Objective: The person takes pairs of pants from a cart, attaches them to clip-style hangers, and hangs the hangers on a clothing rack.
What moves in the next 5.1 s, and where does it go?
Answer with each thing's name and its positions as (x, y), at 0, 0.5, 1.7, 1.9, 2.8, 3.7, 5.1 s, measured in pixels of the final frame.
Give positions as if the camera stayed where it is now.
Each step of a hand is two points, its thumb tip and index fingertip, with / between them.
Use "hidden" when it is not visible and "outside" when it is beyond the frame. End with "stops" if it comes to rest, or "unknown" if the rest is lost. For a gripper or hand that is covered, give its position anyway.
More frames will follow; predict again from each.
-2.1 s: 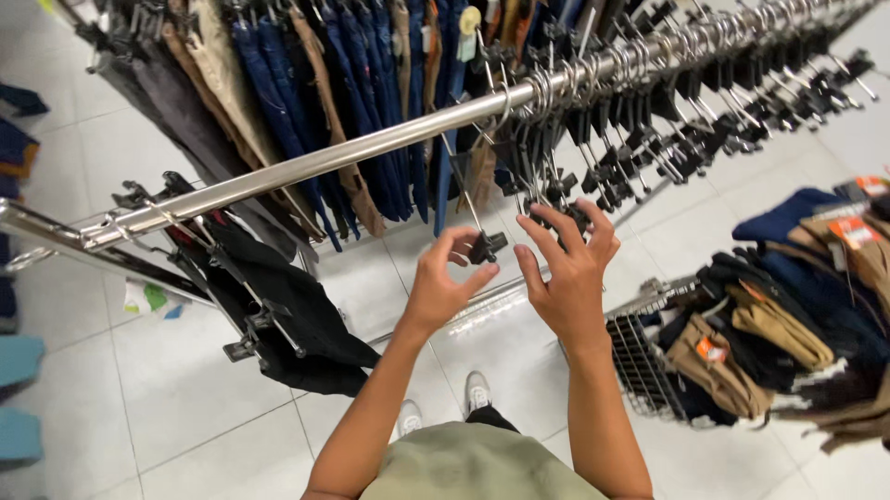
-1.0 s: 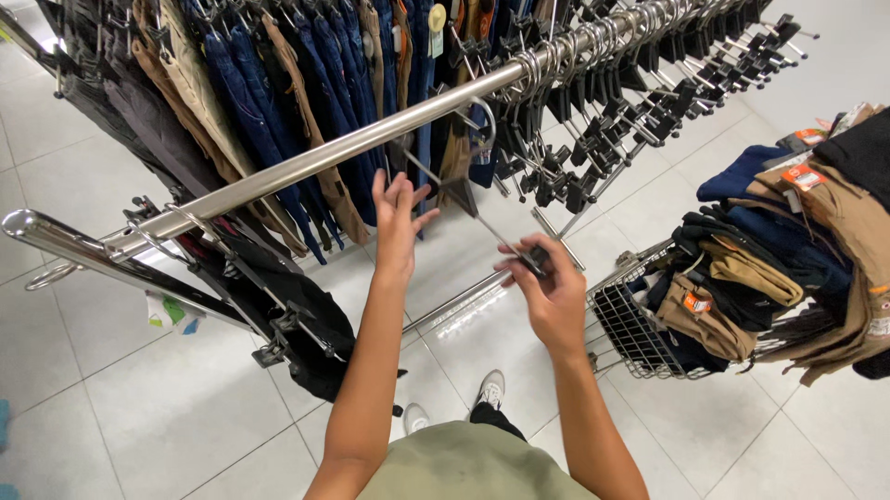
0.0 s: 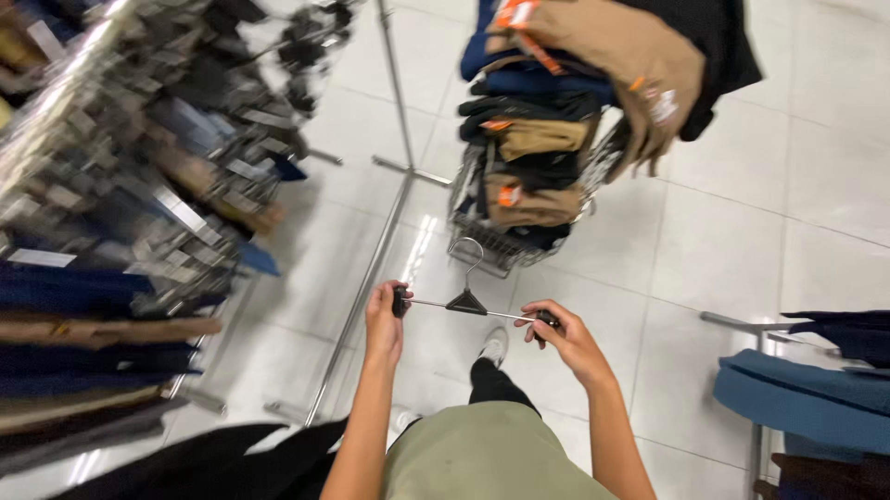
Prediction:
metal hanger with black clips: (467, 301) (571, 187) (559, 94) stops
black pants with striped waistband lining: (706, 44) (706, 44) (706, 44) (706, 44) outside outside outside
left hand: (388, 286)/(398, 284) (487, 160)/(492, 161) outside outside outside outside outside
right hand: (533, 323)/(523, 311) (633, 207)/(624, 198) (663, 20)/(667, 9) outside outside outside outside

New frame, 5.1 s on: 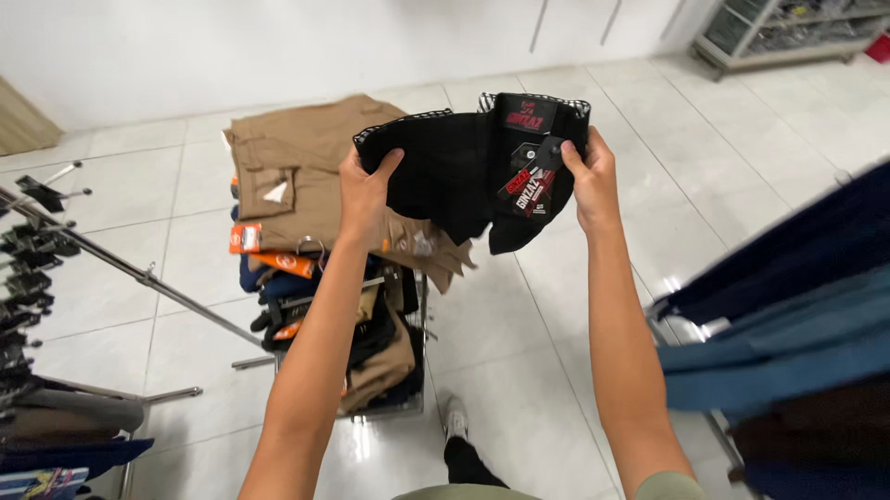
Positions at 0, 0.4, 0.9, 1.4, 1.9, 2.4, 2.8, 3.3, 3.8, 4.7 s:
metal hanger with black clips: (317, 282) (317, 282) (317, 282) (317, 282) (317, 282) (317, 282) (317, 282) (317, 282) (317, 282) (320, 220)
black pants with striped waistband lining: (470, 174) (543, 334) (568, 478) outside outside outside outside (329, 349) (326, 306) (304, 312)
left hand: (406, 148)/(390, 138) (464, 266)/(456, 248) (530, 441)/(518, 413) outside outside outside outside (252, 326)/(238, 326) (268, 289)/(251, 280) (258, 270)/(243, 271)
right hand: (561, 134)/(563, 127) (648, 291)/(650, 281) (675, 402)/(682, 382) outside/(585, 485) outside outside (507, 495)/(490, 473) (420, 259)/(412, 254) (377, 270)/(371, 245) (367, 186)/(365, 196)

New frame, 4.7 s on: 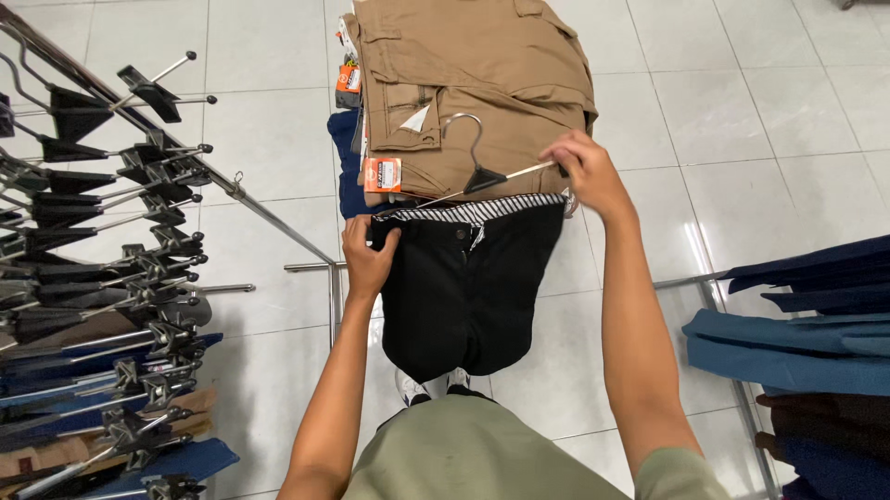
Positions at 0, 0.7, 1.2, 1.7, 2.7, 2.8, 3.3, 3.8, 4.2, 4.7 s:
metal hanger with black clips: (483, 179) (459, 129) (461, 127) (461, 127) (461, 127) (461, 127) (463, 132) (465, 173) (468, 180) (467, 185)
left hand: (395, 226)/(379, 226) (396, 215)/(386, 209) (390, 218)/(382, 210) (384, 202)/(379, 199) (377, 216)/(373, 216) (381, 216)/(375, 217) (391, 225)/(386, 209) (387, 221)/(384, 211) stops
right hand: (554, 148)/(545, 157) (529, 110)/(522, 121) (548, 198)/(569, 181) (538, 198)/(549, 200) (441, 170)/(447, 170) (413, 139)/(417, 124) (369, 155)/(374, 136) (390, 212)/(384, 190) (385, 206)/(382, 192) (375, 201)/(378, 193)

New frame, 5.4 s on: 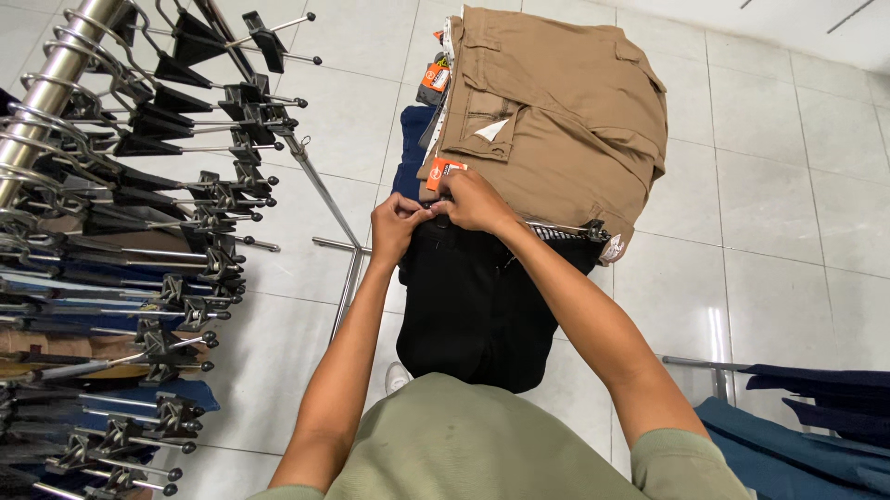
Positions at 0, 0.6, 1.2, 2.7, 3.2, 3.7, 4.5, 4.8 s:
metal hanger with black clips: (520, 222) (518, 225) (524, 235) (504, 223) (508, 222) (498, 225) stops
black pants with striped waistband lining: (476, 306) (480, 312) (507, 310) (519, 308) stops
left hand: (434, 211)/(419, 210) (430, 206)/(414, 209) (464, 246)/(465, 228) (606, 201)/(589, 206) (624, 192)/(585, 203) (610, 193)/(580, 205) (607, 196)/(579, 209) (605, 201)/(578, 212)
right hand: (432, 208)/(438, 200) (433, 223)/(434, 186) (525, 280)/(533, 259) (592, 248)/(595, 243) (592, 248)/(596, 244) (595, 247)/(599, 243) (593, 241)/(597, 242) (592, 239)/(596, 240)

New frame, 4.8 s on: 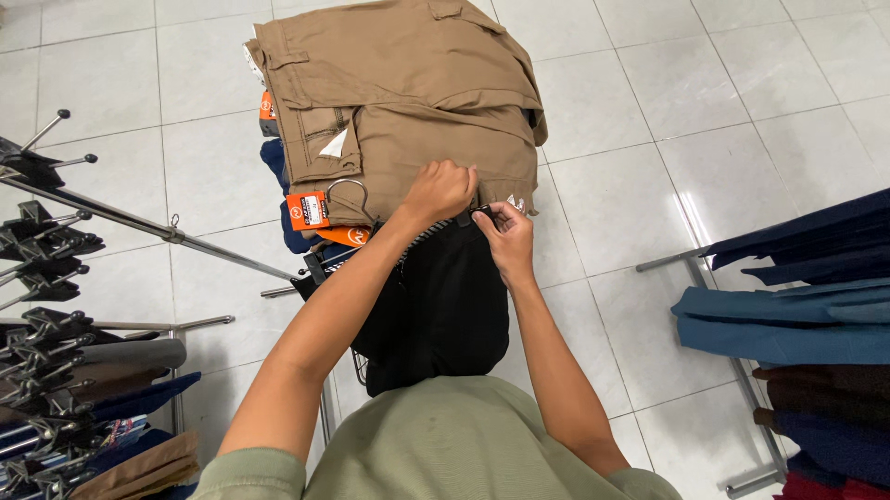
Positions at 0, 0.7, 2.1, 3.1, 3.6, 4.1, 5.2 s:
metal hanger with black clips: (382, 231) (383, 237) (416, 292) outside outside outside outside
black pants with striped waistband lining: (439, 306) (433, 322) (439, 357) outside outside outside outside
left hand: (473, 168)/(455, 188) (445, 238)/(436, 230) (362, 341)/(326, 313) outside outside outside outside
right hand: (476, 210)/(480, 209) (476, 208)/(482, 200) (431, 284)/(429, 279) outside outside outside outside

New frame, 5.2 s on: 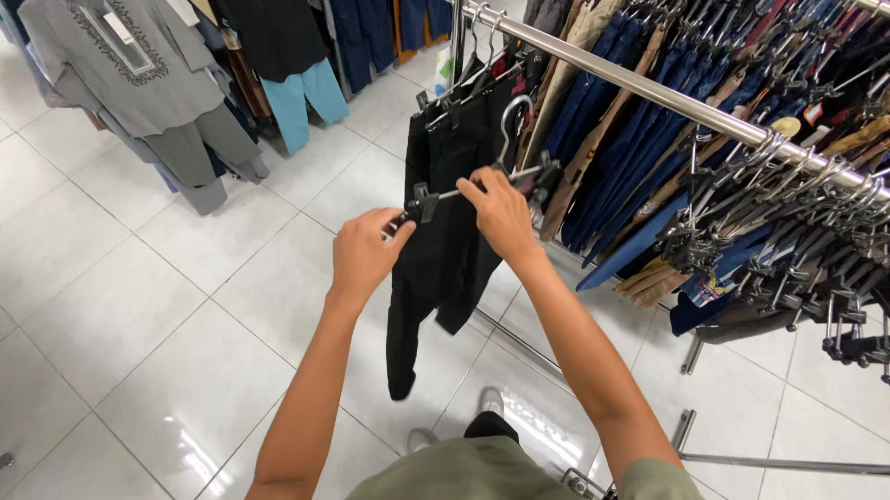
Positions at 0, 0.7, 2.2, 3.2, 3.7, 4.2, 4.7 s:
metal hanger with black clips: (480, 185) (483, 105) (455, 146) hidden hidden hidden hidden
black pants with striped waistband lining: (438, 271) (460, 215) (447, 200) (447, 255) (451, 278) (468, 284) (452, 287)
left hand: (414, 226)/(408, 219) (440, 156)/(435, 152) (424, 221)/(411, 224) (424, 282)/(414, 283) (435, 306)/(423, 311) (424, 334)/(423, 330) (429, 341)/(417, 327)
right hand: (478, 191)/(463, 190) (496, 115)/(486, 116) (473, 257)/(477, 242) (445, 286)/(452, 280) (446, 325)/(450, 317) (449, 331)/(455, 330) (450, 337)/(465, 330)

